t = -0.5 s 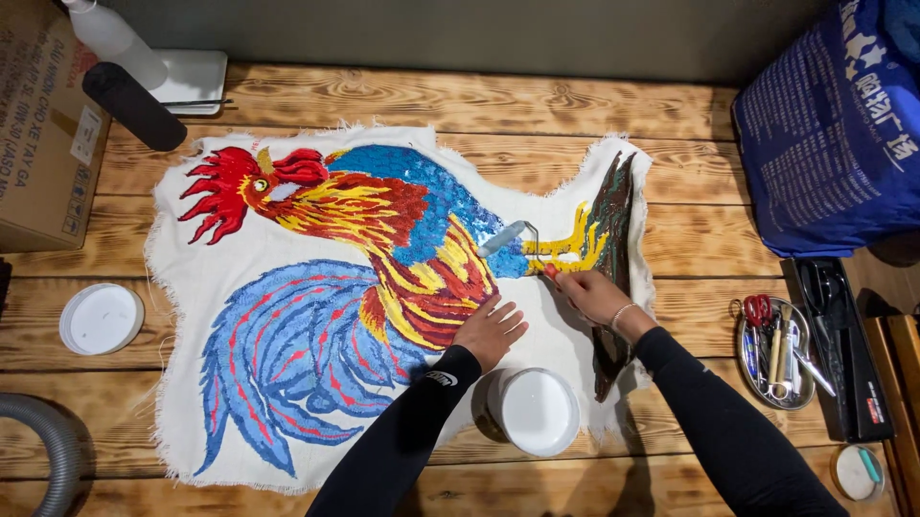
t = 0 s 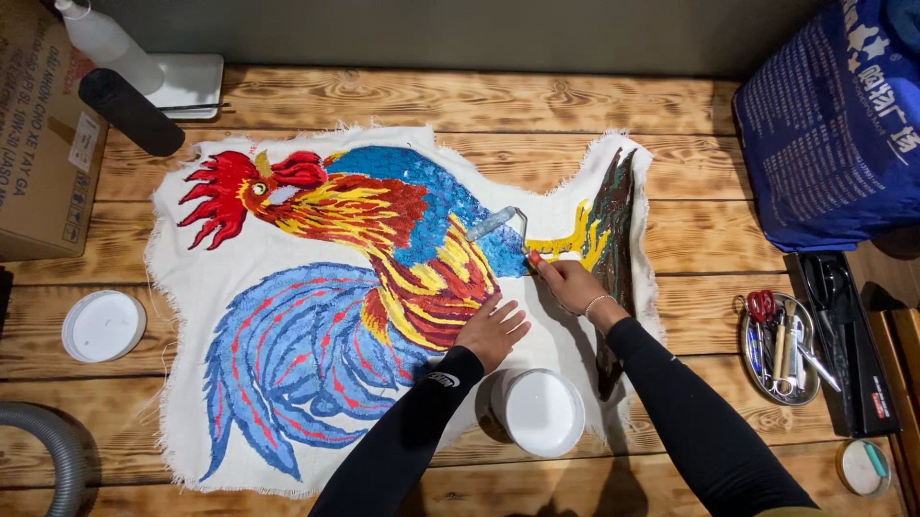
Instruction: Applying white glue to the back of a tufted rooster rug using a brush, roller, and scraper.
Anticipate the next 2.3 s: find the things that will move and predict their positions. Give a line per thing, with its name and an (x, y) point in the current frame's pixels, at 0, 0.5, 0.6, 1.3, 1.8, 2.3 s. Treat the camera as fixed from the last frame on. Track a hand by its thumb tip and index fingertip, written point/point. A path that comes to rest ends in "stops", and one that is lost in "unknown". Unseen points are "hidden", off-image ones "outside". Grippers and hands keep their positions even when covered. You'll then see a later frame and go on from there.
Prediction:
small paint roller with red handle: (517, 234) (564, 241) (560, 237) (555, 244) (561, 247) (538, 247)
right hand: (540, 263)/(544, 281) (589, 275)/(593, 294) (586, 274)/(592, 288) (577, 290)/(585, 298) (577, 281)/(583, 292) (554, 279)/(553, 304)

